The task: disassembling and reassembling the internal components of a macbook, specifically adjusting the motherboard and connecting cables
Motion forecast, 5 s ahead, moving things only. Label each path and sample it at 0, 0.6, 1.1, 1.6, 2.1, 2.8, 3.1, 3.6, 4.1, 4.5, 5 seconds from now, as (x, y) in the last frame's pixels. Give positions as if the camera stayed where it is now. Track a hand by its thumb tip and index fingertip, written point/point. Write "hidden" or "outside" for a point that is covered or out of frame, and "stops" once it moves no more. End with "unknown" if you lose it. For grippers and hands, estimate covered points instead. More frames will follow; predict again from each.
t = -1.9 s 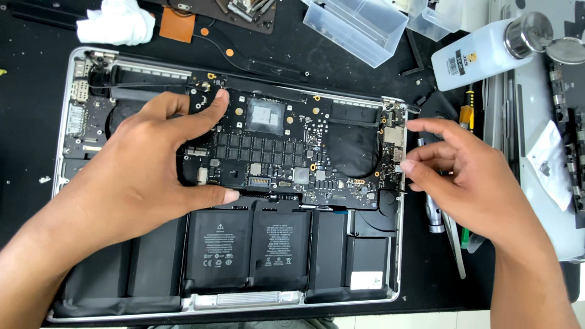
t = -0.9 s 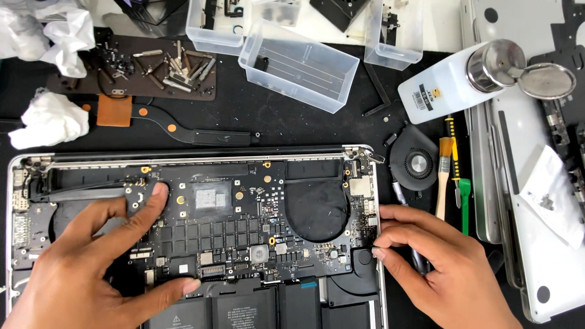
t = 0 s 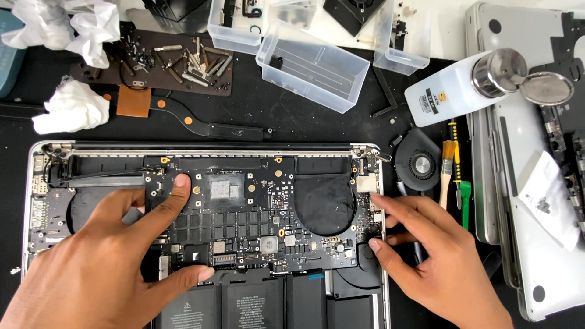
left hand: (201, 272)/(186, 178) (203, 276)/(185, 182) (211, 271)/(192, 181) (213, 263)/(195, 173) (210, 271)/(194, 177) (207, 274)/(194, 182) (208, 269)/(192, 183) (210, 275)/(197, 183) (210, 273)/(198, 185) (214, 268)/(201, 178) (214, 270)/(200, 178)
right hand: (377, 241)/(374, 197) (378, 243)/(374, 199) (396, 244)/(394, 190) (375, 161)/(378, 133) (377, 172)/(375, 139) (369, 168)/(372, 139) (371, 170)/(370, 139) (363, 181)/(366, 140) (381, 180)/(383, 138) (393, 200)/(346, 213) (395, 208)/(363, 215)

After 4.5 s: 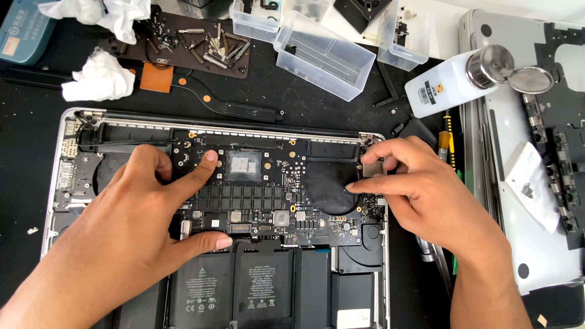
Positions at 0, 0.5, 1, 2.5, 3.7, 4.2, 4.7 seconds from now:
black MacBook logic board: (267, 196) (266, 196) (266, 195) (267, 197) (262, 197) (260, 196) (250, 202)
left hand: (222, 242)/(211, 157) (222, 242)/(211, 156) (223, 242)/(212, 156) (212, 245)/(207, 161) (225, 244)/(208, 154) (224, 243)/(206, 155) (196, 228)/(194, 154)
right hand: (390, 183)/(348, 193) (392, 190)/(363, 195) (376, 189)/(363, 181) (364, 204)/(352, 163) (318, 258)/(321, 256) (319, 257)/(312, 241) (283, 219)/(271, 196)

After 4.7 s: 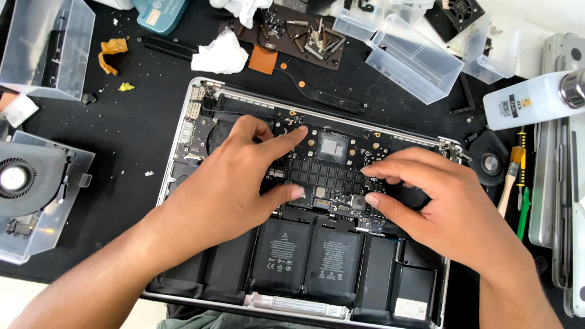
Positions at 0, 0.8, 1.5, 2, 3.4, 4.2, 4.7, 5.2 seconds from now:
silver tweezers: (504, 216) (504, 216) (491, 249) (477, 297) (314, 262) (407, 205) (419, 152) (456, 151)
left hand: (296, 192)/(303, 128) (281, 160)/(293, 127) (285, 152)/(293, 126) stops
right hand: (373, 198)/(364, 176) outside (500, 271)/(502, 244) (496, 309)/(503, 283) (351, 264)/(352, 243) (430, 204)/(437, 182) (417, 167)/(418, 148) (435, 171)/(445, 151)

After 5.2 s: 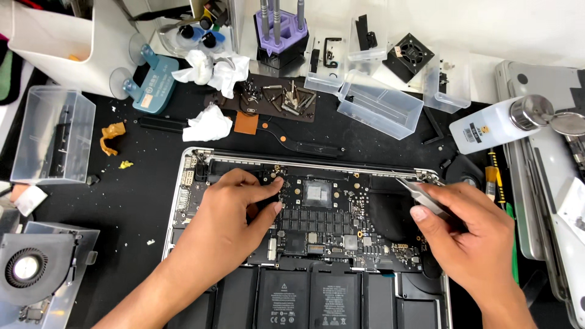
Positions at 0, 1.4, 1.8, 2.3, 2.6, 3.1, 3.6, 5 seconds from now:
black MacBook logic board: (336, 220) (325, 226) (326, 229) (323, 233) stops
silver tweezers: (423, 197) (337, 239) (315, 247) (308, 274) (311, 263) (312, 260) (325, 256) (328, 267)
left hand: (275, 208)/(282, 182) (276, 219)/(270, 175) (231, 280)/(236, 249) (260, 271)/(265, 221) (260, 274)/(262, 232) (262, 275)/(260, 236) (262, 275)/(256, 243) (262, 270)/(255, 249)
right hand: (416, 208)/(422, 187) (325, 254)/(323, 228) (323, 263)/(312, 236) (323, 284)/(306, 256) (331, 257)/(318, 253) (326, 254)/(318, 252) (340, 255)/(332, 246) (342, 270)/(336, 254)

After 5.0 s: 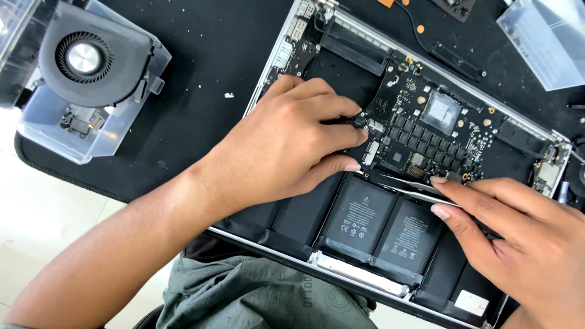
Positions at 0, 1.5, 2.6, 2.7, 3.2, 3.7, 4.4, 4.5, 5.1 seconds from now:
black MacBook logic board: (442, 153) (437, 148) (438, 148) (438, 148) (439, 146) (433, 144) (444, 150) (448, 149) (441, 152)
silver tweezers: (422, 192) (406, 178) (407, 176) (407, 176) (419, 168) (423, 102) (507, 63) (527, 52) (513, 77)
left hand: (355, 167)/(356, 141) (341, 152)/(355, 135) (343, 152)/(354, 142) (344, 150)/(353, 144) (349, 144)/(332, 151) (340, 158)/(342, 144) (368, 191)/(349, 146) (379, 180)/(344, 150) (397, 120)/(389, 85)
right hand: (441, 200)/(440, 181) (427, 179)/(424, 180) (431, 179)/(428, 178) (430, 179)/(426, 177) (445, 177)/(440, 161) (391, 148)/(417, 93) (468, 88)/(469, 79) (491, 77)/(488, 71) (491, 97)/(486, 84)

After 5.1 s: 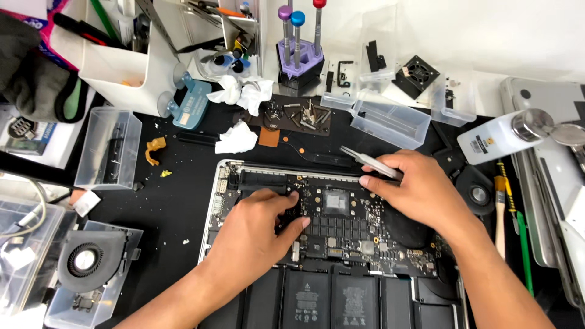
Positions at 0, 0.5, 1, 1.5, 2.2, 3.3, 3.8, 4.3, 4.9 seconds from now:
black MacBook logic board: (353, 228) (353, 226) (354, 225) (355, 226) (357, 227) (355, 226) (352, 228) (348, 228) (334, 228)
silver tweezers: (373, 164) (378, 159) (374, 162) (407, 157) (388, 190) (389, 170) (363, 169) (355, 172) (303, 207)
left hand: (305, 222)/(296, 197) (304, 221)/(297, 200) (301, 228)/(297, 192) (302, 229)/(296, 192) (302, 229)/(299, 198) (303, 226)/(301, 203) (289, 224)/(294, 214) (281, 228)/(291, 209) (279, 244)/(287, 214)
right hand: (365, 181)/(363, 171) (376, 172)/(363, 171) (367, 187)/(366, 173) (407, 186)/(409, 180) (395, 203)/(402, 207) (382, 187)/(386, 172) (356, 195)/(361, 171) (356, 194)/(354, 166) (297, 246)/(294, 186)

